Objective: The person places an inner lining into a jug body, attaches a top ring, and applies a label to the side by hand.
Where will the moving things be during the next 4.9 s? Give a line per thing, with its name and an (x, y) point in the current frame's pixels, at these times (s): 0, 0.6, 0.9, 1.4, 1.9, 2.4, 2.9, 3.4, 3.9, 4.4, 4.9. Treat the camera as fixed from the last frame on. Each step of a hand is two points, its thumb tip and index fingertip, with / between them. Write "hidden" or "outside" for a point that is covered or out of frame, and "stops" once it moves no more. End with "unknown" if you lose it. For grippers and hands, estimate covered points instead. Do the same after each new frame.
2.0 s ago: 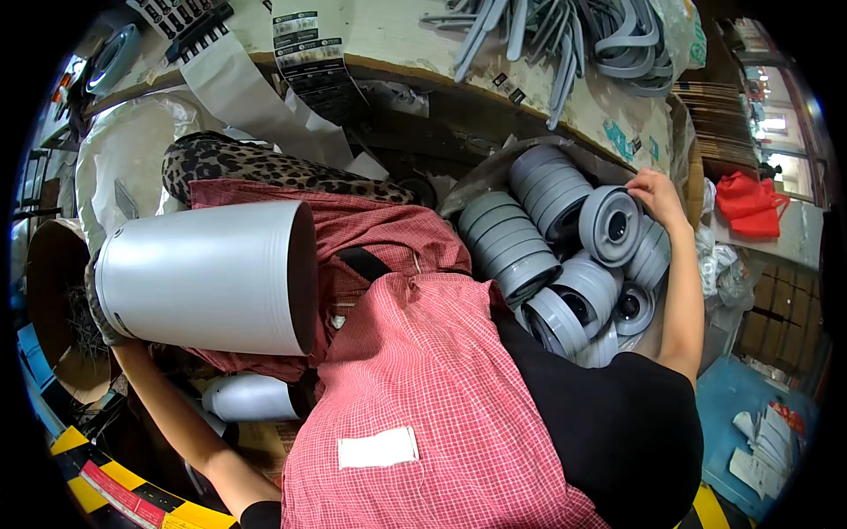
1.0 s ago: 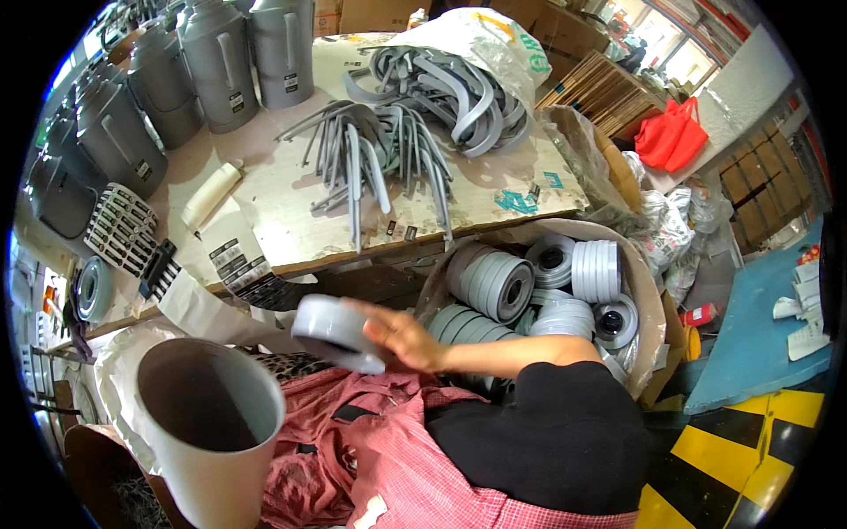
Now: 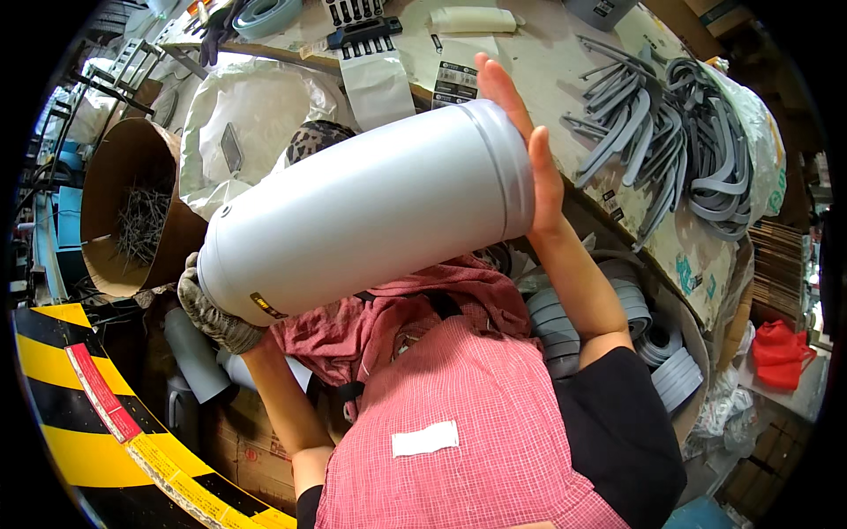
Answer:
gray plastic jug body: (357, 218) (282, 284) (277, 295) (203, 317) (160, 351) (253, 328) (249, 342) (281, 333) (285, 366) (262, 354) (246, 125)
round gray threaded base cap: (506, 169) (404, 247) (397, 273) hidden hidden hidden hidden hidden hidden hidden (392, 264)
gray U-shaped carry handle: hidden hidden hidden (685, 86) (711, 23) (301, 220) (243, 97) (232, 192) (235, 214) (205, 193) (330, 226)
left hand: (198, 276)/(193, 263) (123, 332)/(115, 295) (154, 344)/(136, 304) (190, 363)/(155, 327) (255, 356)/(139, 317) (337, 336)/(312, 317) (339, 376)/(205, 388) (285, 479)/(183, 452) (275, 331)/(277, 308) (289, 367)/(261, 341) (256, 268)/(240, 241)
right hand: (560, 125)/(510, 66) (648, 80)/(646, 67) (667, 67)/(658, 72) (695, 71)/(691, 68) (720, 50)/(719, 34) (344, 176)/(301, 131) (316, 88)/(278, 60) (301, 141)/(276, 135) (350, 190)/(331, 138) (376, 181)/(297, 152) (352, 52)/(314, 66)

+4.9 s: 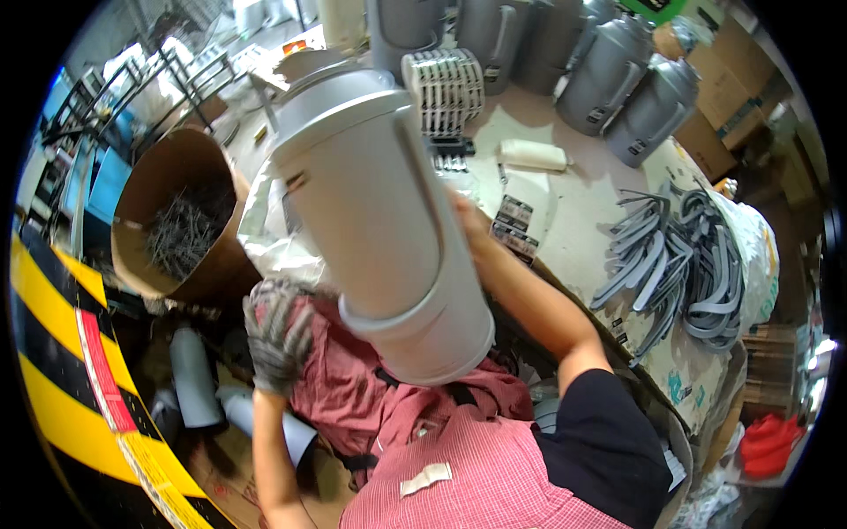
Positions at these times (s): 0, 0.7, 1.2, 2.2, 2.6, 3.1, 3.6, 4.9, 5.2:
gray plastic jug body: (384, 225) (653, 110) (647, 123) stops
gray plastic jug body: (258, 417) (258, 417) (262, 421) (307, 457) (259, 472) (296, 455) (113, 214) (219, 398) (259, 399)
thin gray plastic sprue: hidden hidden hidden (374, 505) (357, 456) (372, 460) hidden hidden hidden
white sealing ring: hidden hidden hidden hidden hidden hidden hidden (282, 280) (339, 368)
left hand: (303, 329)/(298, 302) (267, 396)/(267, 388) (274, 450)/(280, 440) (384, 452)/(344, 401) (308, 381)/(295, 360) (337, 338)/(332, 360) (142, 251)/(143, 270) (249, 366)/(209, 341) (331, 379)/(303, 352)
right hand: (449, 176)/(414, 175) (644, 131)/(660, 139) (516, 158)/(511, 138) (423, 491)/(350, 477) (357, 454)/(314, 433) (374, 447)/(376, 418) (324, 267)/(304, 253) (321, 309)/(311, 261) (340, 334)/(304, 312)

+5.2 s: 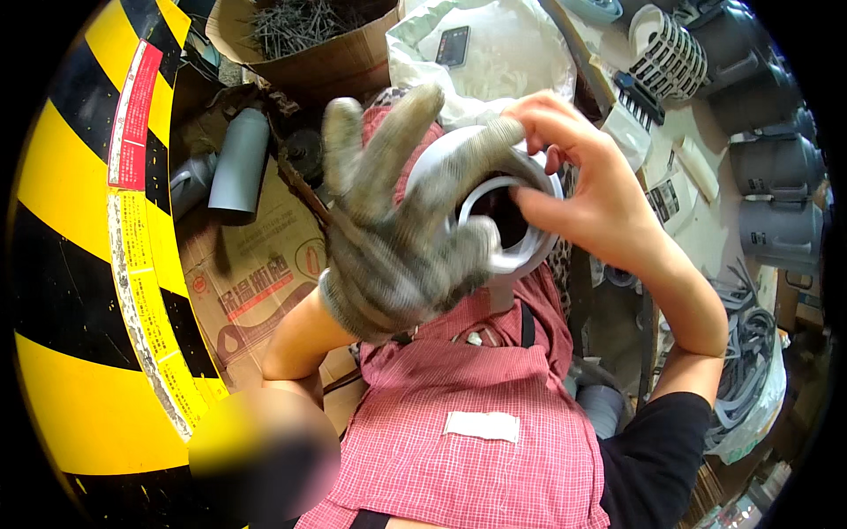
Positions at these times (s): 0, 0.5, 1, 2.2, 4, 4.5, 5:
gray plastic jug body: (479, 198) (501, 212) (505, 204) (430, 186) (471, 200) (470, 205) (434, 213)
rectangular black and white label: hidden hidden hidden hidden (503, 284) (488, 280) (537, 302)
left hand: (487, 228)/(482, 176) (511, 227)/(495, 186) (533, 253)/(508, 167) (333, 127)/(340, 42) (480, 306)/(472, 247) (472, 298)/(496, 284) (314, 137)/(351, 112)
right hand: (521, 186)/(496, 135) (537, 201)/(515, 160) (528, 194)/(513, 143) (675, 211)/(683, 198) (519, 271)/(524, 248) (507, 265)/(526, 260) (554, 261)/(527, 202)

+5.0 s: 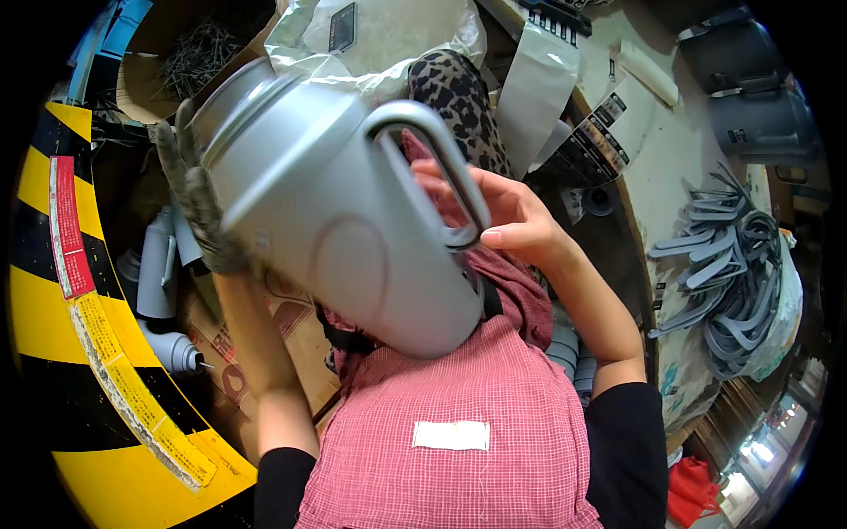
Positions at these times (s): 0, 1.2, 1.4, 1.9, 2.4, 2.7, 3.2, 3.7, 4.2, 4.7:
gray plastic jug body: (347, 212) (398, 181) stops
roll of narrow black labels with white backing: hidden (569, 6) (567, 8) outside (565, 4) outside outside stops
narrow black brand label: hidden hidden hidden hidden hidden hidden hidden (502, 134) (394, 115) (392, 115)
left hand: (196, 190)/(224, 149) (541, 129)/(520, 125) (544, 122)/(526, 121) (541, 60)/(532, 53) (537, 18)/(527, 18) (534, 11)/(534, 12) (537, 1)/(523, 6) (322, 100)/(331, 105) (369, 114)/(367, 119) (370, 118)/(361, 117)
right hand: (479, 230)/(437, 169) (556, 18)/outside (550, 22)/outside (553, 7)/outside (541, 21)/(540, 13) (548, 17)/(550, 14) (553, 19)/(554, 15) (519, 127)/(523, 124) (407, 103)/(417, 107) (403, 104)/(418, 107)

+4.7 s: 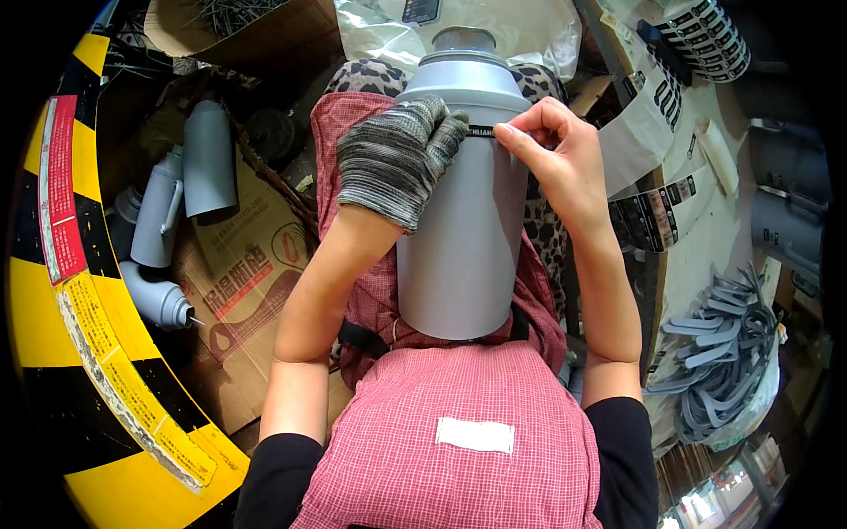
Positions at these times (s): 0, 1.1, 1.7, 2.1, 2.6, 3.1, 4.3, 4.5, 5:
gray plastic jug body: (461, 196) (382, 268) (461, 254) (378, 157) (563, 153) (542, 236) (534, 390) (533, 387) (514, 367)
narrow black brand label: (479, 131) (279, 297) hidden hidden hidden hidden hidden hidden hidden
round gray threaded base cap: hidden hidden hidden hidden (578, 443) (685, 406) (592, 363) (594, 362) (574, 342)
left hand: (453, 126)/(439, 119) (186, 155)/(230, 103) (263, 178)/(293, 81) (210, 108)/(199, 49) (432, 117)/(437, 84) (427, 190)/(428, 152) (321, 485)/(260, 248) (362, 500)/(392, 264) (355, 501)/(194, 60)
right hand: (498, 127)/(511, 132) (502, 193)/(513, 181) (595, 364)/(596, 360) (583, 414)/(582, 424) (599, 444)/(588, 453) (642, 464)/(684, 425) (730, 314)/(739, 305) (736, 331)/(746, 334) (750, 351)/(755, 354)

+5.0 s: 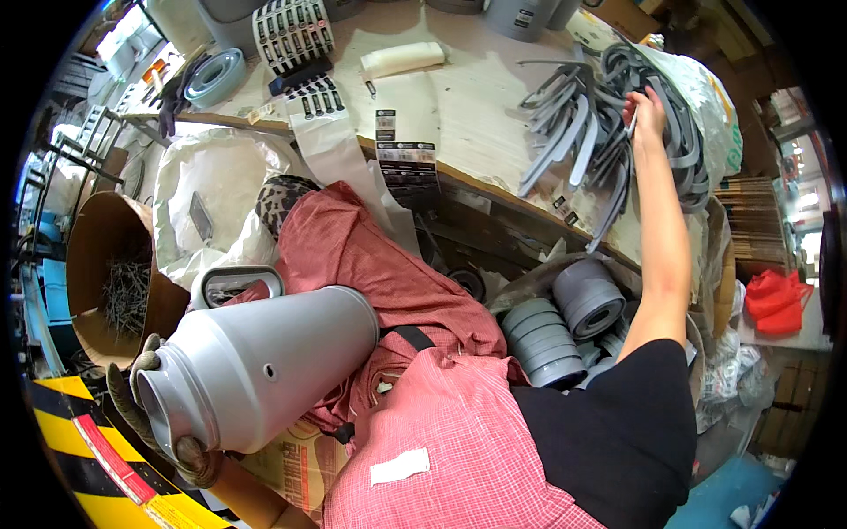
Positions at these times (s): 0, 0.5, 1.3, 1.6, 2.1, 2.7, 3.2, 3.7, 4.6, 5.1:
gray plastic jug body: (258, 370) (232, 375) (226, 423) (247, 449) (275, 438) (156, 441) outside outside (236, 61) (236, 61)
round gray threaded base cap: (360, 315) (294, 284) hidden hidden hidden hidden (350, 69) hidden hidden hidden
gray U-shaped carry handle: (651, 93) (609, 12) (197, 264) (214, 286) (224, 292) (65, 289) (370, 5) hidden hidden hidden
gray plastic jug body: (209, 419) (209, 419) (209, 419) (209, 419) (209, 419) (209, 419) (209, 419) (209, 419) (210, 394) (269, 363)
left hand: (184, 446)/(113, 356) (219, 473)/(141, 430) (258, 401)/(186, 404) (247, 395)/(251, 360) (244, 383)/(243, 350) (193, 346)/(170, 315) (235, 399)/(228, 392) (249, 425)/(250, 422) (286, 426)/(285, 423) (248, 390)/(226, 360)
right hand: (632, 87)/(641, 81) (540, 48)/(546, 24) (275, 243)/(251, 200) (318, 259)/(289, 198) (325, 283)/(300, 209) (221, 259)/(204, 249) outside outside (171, 252)/(168, 240) (212, 255)/(205, 259)

